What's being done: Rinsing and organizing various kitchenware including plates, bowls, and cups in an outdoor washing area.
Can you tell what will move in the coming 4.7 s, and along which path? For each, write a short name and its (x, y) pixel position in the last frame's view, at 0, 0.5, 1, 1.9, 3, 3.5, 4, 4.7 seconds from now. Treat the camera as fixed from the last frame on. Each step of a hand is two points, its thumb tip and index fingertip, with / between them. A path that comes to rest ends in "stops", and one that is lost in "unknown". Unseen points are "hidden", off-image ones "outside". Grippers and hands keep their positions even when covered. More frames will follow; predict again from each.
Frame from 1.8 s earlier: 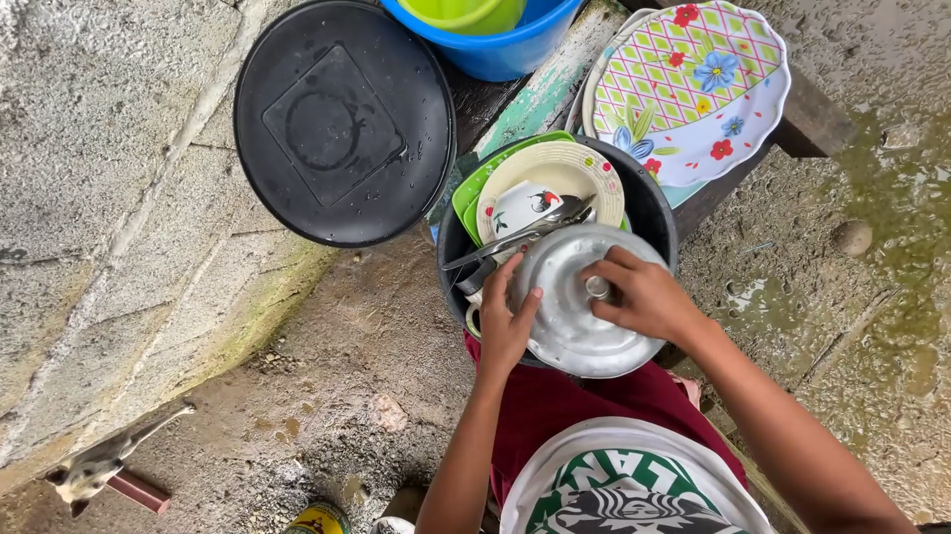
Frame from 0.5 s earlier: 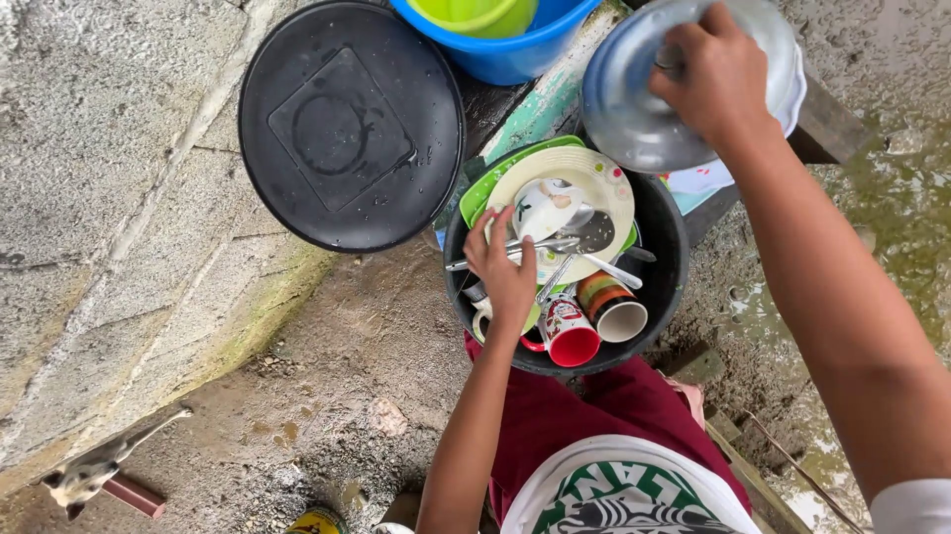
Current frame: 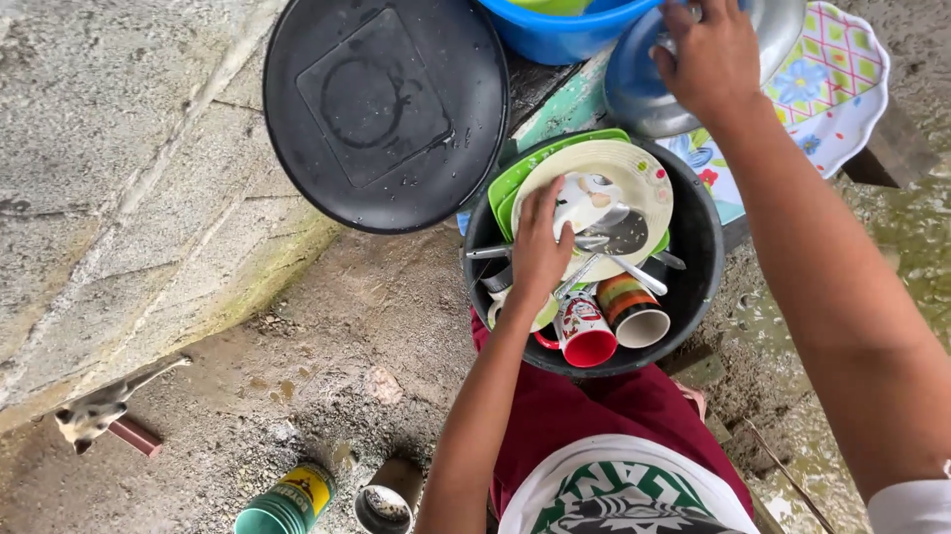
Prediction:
metal pot lid: (698, 52) (675, 65) stops
cream plate with colored dots: (594, 208) (593, 200) (594, 202) (877, 132) (790, 105) stops
small white bowl: (580, 203) (602, 245) (614, 261) (599, 272) stops
lime green water dipper: (553, 4) hidden hidden hidden outside outside outside (672, 141)
left hand: (568, 224)/(561, 178) (564, 258)/(578, 213) (566, 257)/(573, 231) (572, 254)/(572, 226) (572, 232)/(575, 217) (561, 226)/(569, 212) (566, 205)/(575, 194) (592, 179)/(599, 171)
right hand: (656, 50)/(665, 5) (660, 211)/(677, 170) (649, 203)/(670, 188) (883, 213)/(938, 217) outside outside outside (721, 256)/(721, 231)

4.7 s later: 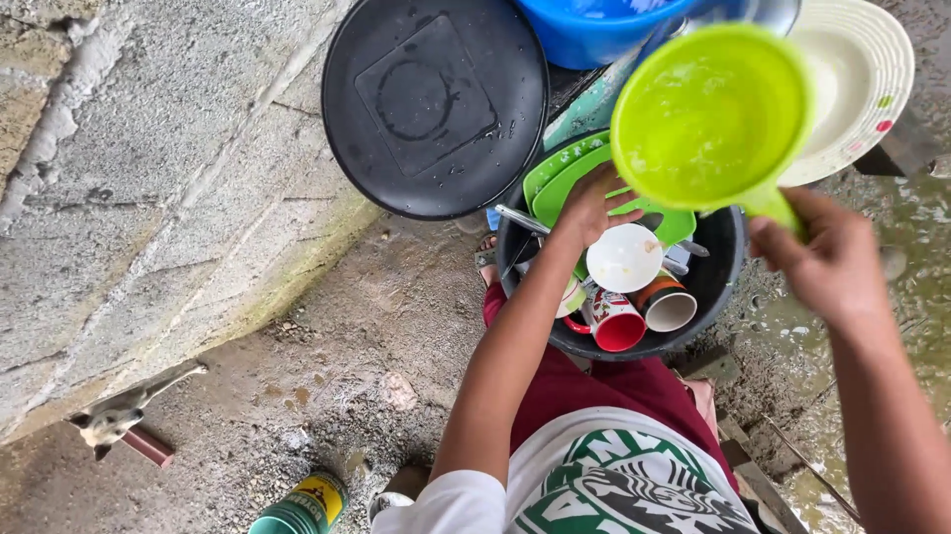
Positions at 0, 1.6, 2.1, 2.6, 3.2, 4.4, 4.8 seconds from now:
lime green water dipper: (710, 119) (713, 57) hidden hidden (698, 233) (685, 196) (665, 152)
left hand: (624, 167)/(628, 162) (626, 188)/(622, 191) (634, 280)/(656, 262) (606, 287)/(619, 279) (668, 272)/(659, 251) (625, 228)/(631, 223) (596, 187)/(593, 164)
right hand: (755, 223)/(752, 203) (723, 168)/(726, 155) unknown

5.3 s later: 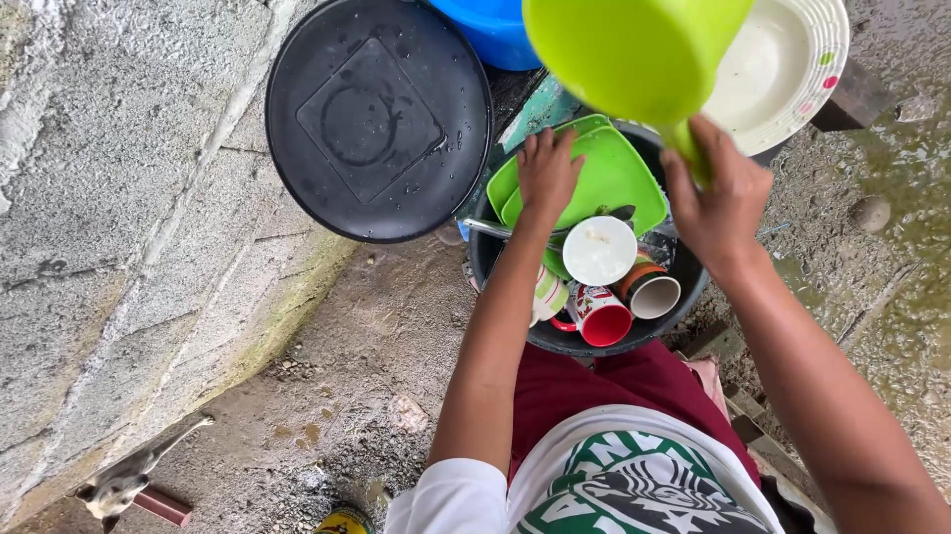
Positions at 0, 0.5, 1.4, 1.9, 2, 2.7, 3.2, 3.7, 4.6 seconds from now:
lime green water dipper: (632, 44) (535, 4) (515, 8) (504, 10) (504, 10) hidden hidden hidden hidden
green square plate: (597, 181) (597, 176) (632, 176) (629, 161) (630, 159) (586, 156) (560, 200) (410, 162) (396, 118)
left hand: (582, 160)/(572, 137) (580, 157)/(572, 140) (597, 177)/(622, 158) (578, 183)/(604, 150) (576, 171)/(601, 139) (517, 181)/(518, 152) (484, 237)/(468, 219) (360, 237)/(349, 227) (499, 299)/(458, 288)
right hand: (676, 149)/(685, 122) (610, 3)/outside (673, 184)/(665, 165) (591, 195)/(593, 181) (585, 209)/(585, 199) (601, 219)/(597, 214) (643, 203)/(651, 182) (638, 202)/(641, 185) (646, 235)/(649, 209)

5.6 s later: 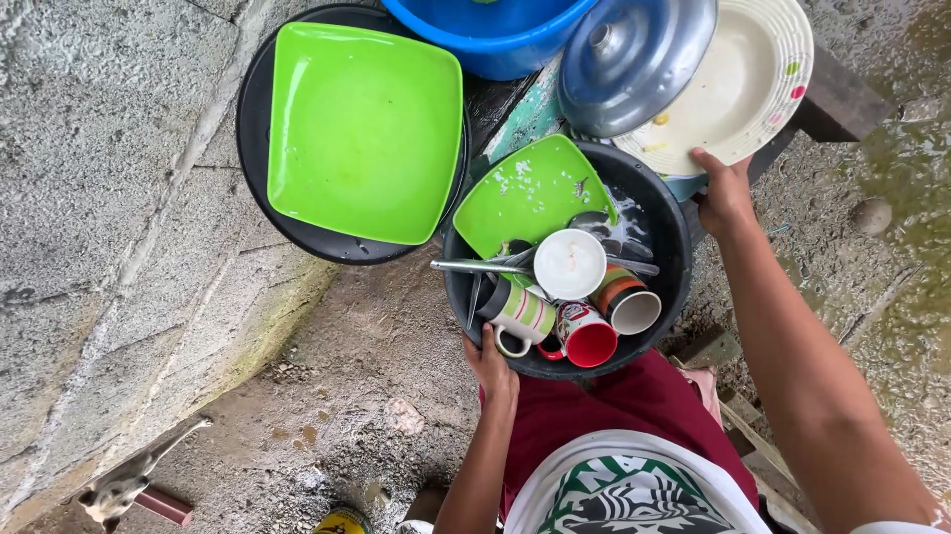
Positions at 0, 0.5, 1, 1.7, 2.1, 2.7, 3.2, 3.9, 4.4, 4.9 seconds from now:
cream plate with colored dots: (716, 86) (698, 76) (689, 78) stops
small white bowl: (571, 264) (571, 264) (563, 268) (575, 245) (537, 142) (509, 113) (517, 124) stops
green square plate: (530, 197) (530, 197) (530, 197) (530, 197) (519, 210) (492, 207) (493, 208) (487, 306) (511, 302) (525, 290)
left hand: (488, 320)/(476, 312) (488, 327)/(467, 325) (527, 326)/(511, 297) (540, 214)/(553, 219) (507, 222)/(490, 180) (498, 257)/(493, 197) (484, 262)/(506, 206) (484, 318)/(463, 248) (489, 317)/(466, 249) (511, 303)/(477, 234)
right hand: (691, 139)/(747, 129) (665, 125)/(734, 112) (560, 310)/(544, 261) (589, 236)/(586, 232) (554, 165)/(552, 153) (524, 145)/(512, 142) (545, 125)/(505, 112) (602, 174)/(587, 168) (524, 270)/(507, 233) (528, 254)/(502, 210)

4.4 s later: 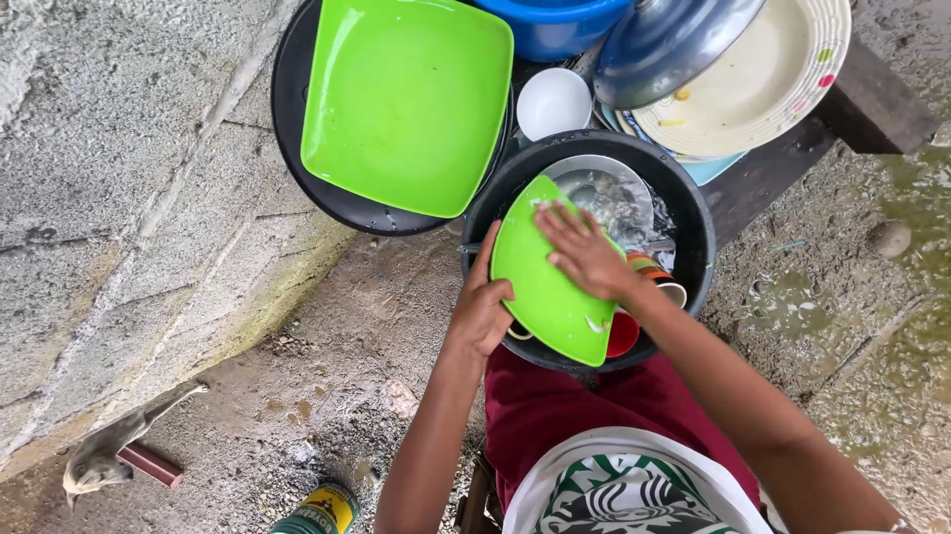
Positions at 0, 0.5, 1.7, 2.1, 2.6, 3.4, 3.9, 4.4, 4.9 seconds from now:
green square plate: (553, 271) (563, 263) (547, 264) (533, 250) (573, 224) (557, 203) (590, 238) (539, 228) (575, 253)
left hand: (511, 296)/(493, 226) (534, 284)/(504, 212) (516, 299)/(490, 220) (509, 300)/(475, 219) (544, 282)/(511, 205) (507, 240)/(474, 185) (504, 254)/(496, 184) (527, 278)/(522, 256) (580, 309)/(573, 283)
right hand: (548, 253)/(533, 214) (561, 232)/(533, 189) (629, 184)/(616, 180) (559, 248)/(557, 208) (540, 267)/(534, 215) (554, 308)/(538, 277) (659, 279)/(654, 266) (638, 162)/(617, 175) (608, 179)/(577, 150)

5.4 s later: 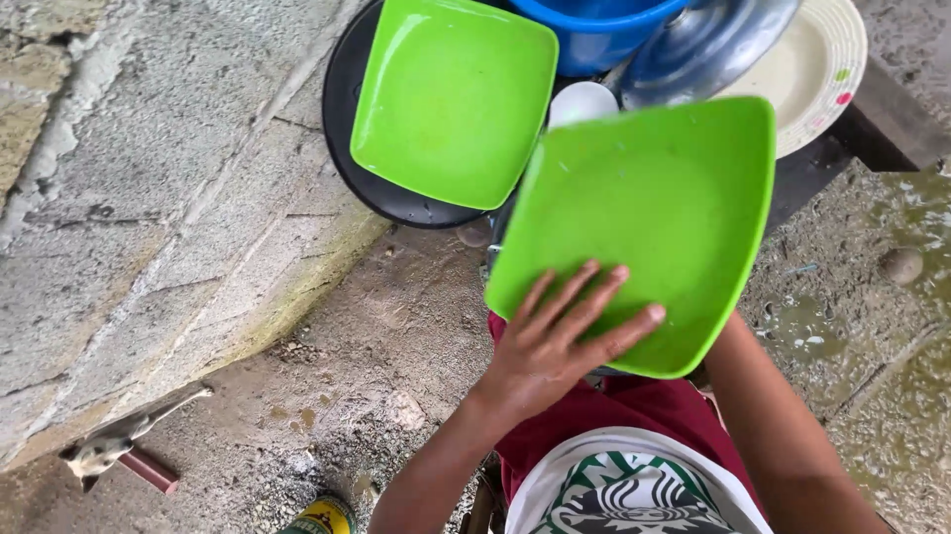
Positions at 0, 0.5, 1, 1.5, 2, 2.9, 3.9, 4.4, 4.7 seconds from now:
green square plate: (639, 230) (437, 108) (440, 95) stops
shallow steel plate: (630, 202) (589, 213) (605, 210) (620, 175) (619, 132) (646, 173) (613, 216) (616, 215) (649, 250)
left hand: (610, 321)/(663, 318) (476, 172)/(495, 128) (584, 220)/(594, 190) (558, 206)/(565, 184) (555, 215)/(576, 168) (587, 226)/(578, 165) (557, 228)/(559, 229) (607, 234)/(597, 230) (636, 293)/(624, 286)
right hand: (653, 214)/(642, 197) (643, 205)/(649, 171) (652, 198)/(655, 188) (683, 175)/(688, 168) (672, 194)/(659, 197) (565, 266)/(567, 211) (658, 206)/(658, 195) (598, 211)/(607, 170) (668, 210)/(658, 216)

